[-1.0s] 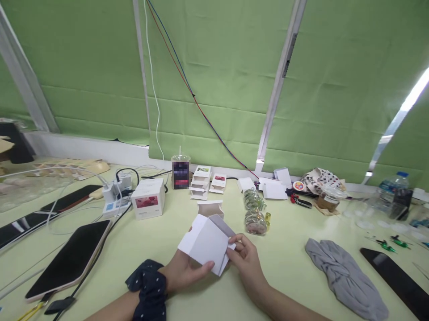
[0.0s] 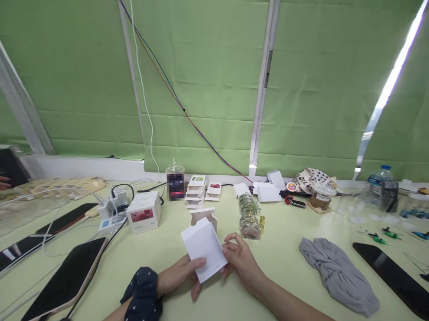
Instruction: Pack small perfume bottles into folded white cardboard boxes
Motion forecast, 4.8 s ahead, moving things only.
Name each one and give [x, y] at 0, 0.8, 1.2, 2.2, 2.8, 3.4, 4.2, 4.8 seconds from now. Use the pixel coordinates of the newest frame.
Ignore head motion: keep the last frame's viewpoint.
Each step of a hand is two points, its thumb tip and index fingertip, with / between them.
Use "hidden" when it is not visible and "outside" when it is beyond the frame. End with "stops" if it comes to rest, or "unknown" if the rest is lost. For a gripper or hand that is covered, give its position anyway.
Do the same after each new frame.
white folded cardboard insert: [204, 250] [219, 254] [243, 215] [206, 204] [203, 207] [203, 209] [204, 207] [224, 213]
white printed perfume box: [204, 218] [204, 218] [198, 236] [196, 242] [197, 242] [199, 244] [204, 242] [232, 267]
left hand: [208, 257]/[217, 274] [194, 242]/[197, 229] [197, 220]/[198, 223] [190, 222]/[193, 218] [189, 226]/[192, 216] [191, 230]/[195, 217] [194, 228]/[197, 217] [213, 240]/[215, 231]
right hand: [224, 249]/[227, 244] [217, 269]/[217, 246] [237, 219]/[236, 215] [203, 211]/[206, 205] [205, 218]/[203, 212] [202, 222]/[204, 214] [208, 229]/[209, 210] [231, 230]/[235, 222]

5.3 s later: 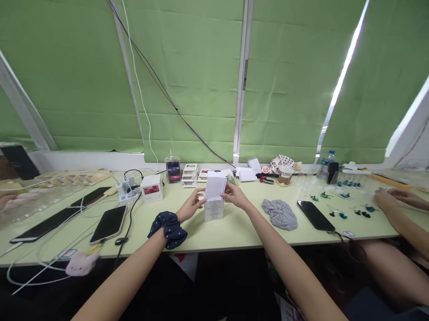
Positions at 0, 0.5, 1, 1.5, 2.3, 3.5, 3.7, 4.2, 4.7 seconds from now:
white folded cardboard insert: [215, 186] [215, 189] [213, 191] [213, 197] [212, 197] hidden hidden hidden hidden
left hand: [207, 199]/[207, 192] [207, 200]/[207, 181] [206, 199]/[206, 181] [206, 199]/[207, 193] [208, 201]/[207, 205] [212, 205]/[214, 202] [202, 193]/[211, 191] [203, 197]/[202, 185] [213, 208]/[208, 198]
right hand: [220, 195]/[221, 191] [221, 197]/[221, 187] [219, 198]/[223, 186] [221, 197]/[222, 195] [221, 199]/[221, 201] unknown

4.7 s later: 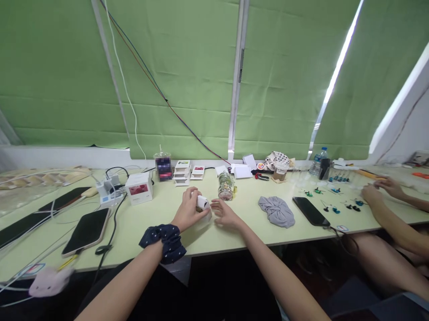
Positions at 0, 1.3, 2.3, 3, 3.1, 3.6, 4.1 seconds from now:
white printed perfume box: [203, 209] [200, 212] [188, 203] [185, 200] [183, 200] [182, 200] [181, 197]
round glass perfume bottle: hidden [223, 187] [223, 185] [215, 194] [213, 202] [209, 207] [209, 207]
left hand: [208, 208]/[203, 197] [199, 210]/[202, 201] [191, 200]/[191, 188] [187, 197]/[186, 183] [186, 197]/[185, 182] [186, 197]/[186, 182] [193, 202]/[199, 190]
right hand: [216, 220]/[212, 204] [223, 184]/[221, 184] [225, 181]/[222, 182] [218, 188]/[214, 191] [216, 197]/[212, 199] [212, 199]/[207, 197] [233, 198]/[230, 194]

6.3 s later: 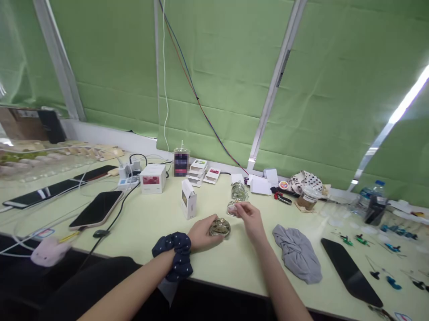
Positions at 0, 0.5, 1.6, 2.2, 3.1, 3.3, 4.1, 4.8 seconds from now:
gold perfume cap: hidden [256, 222] hidden [260, 220] [222, 216] [224, 215] [224, 216] [223, 219]
left hand: [224, 237]/[220, 228] [222, 236]/[220, 225] [217, 234]/[223, 216] [217, 235]/[223, 215] [219, 234]/[222, 208] [219, 233]/[224, 209] [220, 231]/[219, 206] [186, 206]/[179, 189]
right hand: [238, 205]/[236, 207] [225, 212]/[224, 213] [244, 208]/[245, 205] [255, 220]/[255, 216] [222, 217]/[222, 210] [223, 218]/[223, 210] [224, 220]/[226, 213] [218, 231]/[223, 216]

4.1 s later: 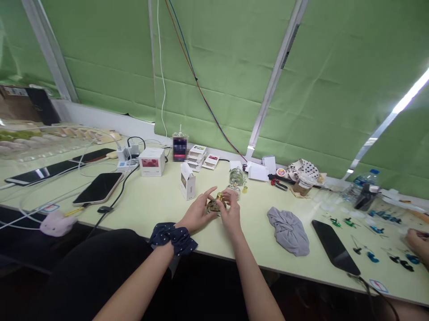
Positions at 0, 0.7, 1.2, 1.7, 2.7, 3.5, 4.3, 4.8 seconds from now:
white printed perfume box: [188, 182] [188, 182] [186, 181] [186, 182] [192, 191] [195, 189] [195, 193] [196, 190]
round glass perfume bottle: [215, 206] [216, 208] [216, 208] [216, 209] [215, 209] [216, 208] [195, 179] [199, 175]
gold perfume cap: [220, 197] [219, 199] [218, 199] [219, 200] [219, 201] [221, 199] [201, 167] [203, 165]
left hand: [216, 211]/[216, 188] [184, 189]/[176, 172] [192, 184]/[179, 164] [197, 183]/[183, 161] [189, 184]/[193, 181] [195, 185]/[198, 174] [196, 187]/[191, 178] [197, 189]/[194, 174]
right hand: [220, 200]/[222, 194] [214, 211]/[220, 197] [215, 211]/[220, 197] [215, 211]/[220, 198] [215, 213]/[220, 197] [217, 211]/[224, 196] [195, 182]/[209, 164] [197, 178]/[208, 162]

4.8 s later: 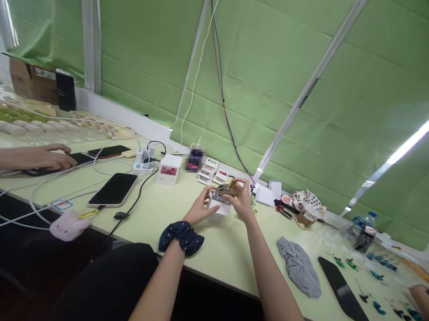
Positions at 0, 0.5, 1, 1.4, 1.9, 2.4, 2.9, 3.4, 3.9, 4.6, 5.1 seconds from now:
round glass perfume bottle: [225, 192] [221, 197] [218, 198] hidden hidden hidden hidden hidden hidden hidden hidden
gold perfume cap: [233, 184] [226, 191] [222, 195] [222, 195] hidden hidden hidden hidden hidden hidden hidden
left hand: [220, 206]/[217, 189] [219, 204]/[216, 194] [218, 204]/[218, 195] [219, 203]/[215, 188] [220, 203]/[215, 187] [220, 203]/[216, 191] [219, 204]/[219, 193] [224, 209]/[218, 191] [220, 198]/[220, 199] [218, 198]/[217, 190] [218, 197]/[218, 191]
right hand: [224, 195]/[235, 181] [221, 200]/[228, 189] [221, 200]/[224, 192] [220, 198]/[221, 198] [220, 199]/[219, 200] [227, 196]/[223, 202] [231, 198]/[228, 199] stops

